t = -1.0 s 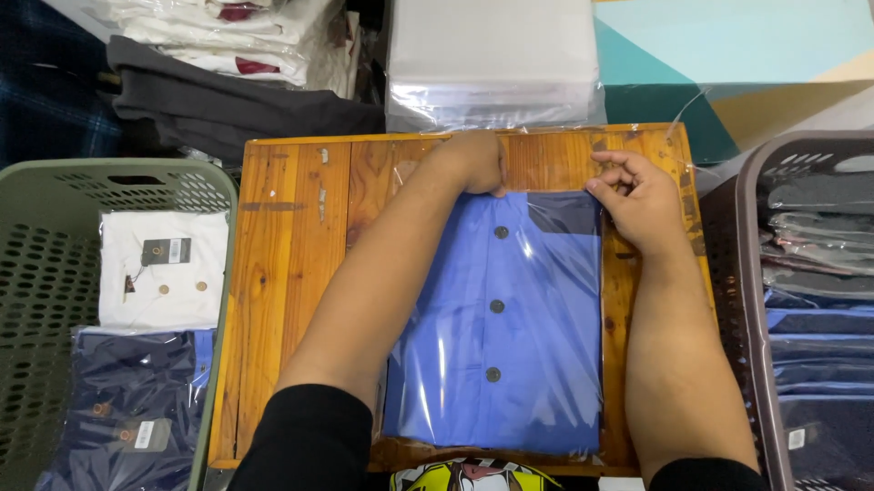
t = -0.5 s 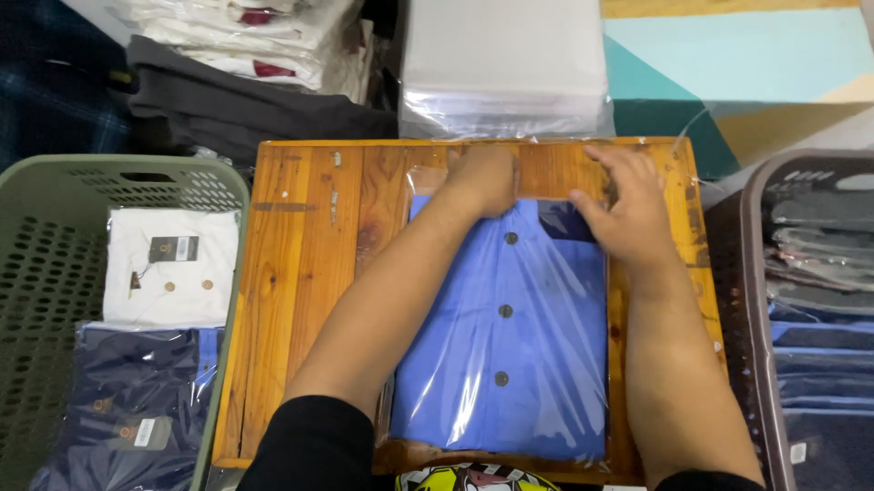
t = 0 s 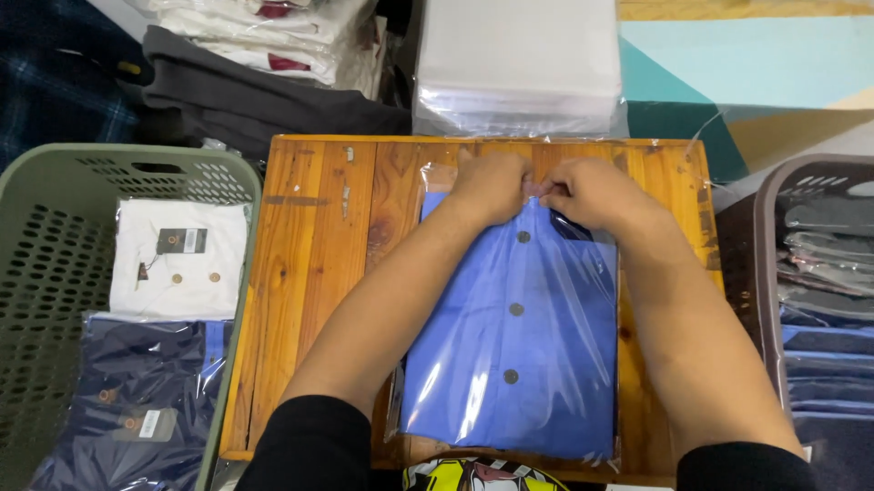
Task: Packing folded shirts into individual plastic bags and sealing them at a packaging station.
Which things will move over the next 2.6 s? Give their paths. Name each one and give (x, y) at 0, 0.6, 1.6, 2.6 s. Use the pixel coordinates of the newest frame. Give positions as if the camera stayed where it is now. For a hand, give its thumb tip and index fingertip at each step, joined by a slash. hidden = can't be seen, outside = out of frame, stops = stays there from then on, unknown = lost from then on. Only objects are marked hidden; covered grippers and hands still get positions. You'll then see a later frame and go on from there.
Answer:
left hand: (521, 188)/(527, 195) (515, 195)/(517, 195) (448, 186)/(451, 180) (427, 191)/(425, 190)
right hand: (548, 203)/(548, 198) (535, 201)/(534, 189) stops

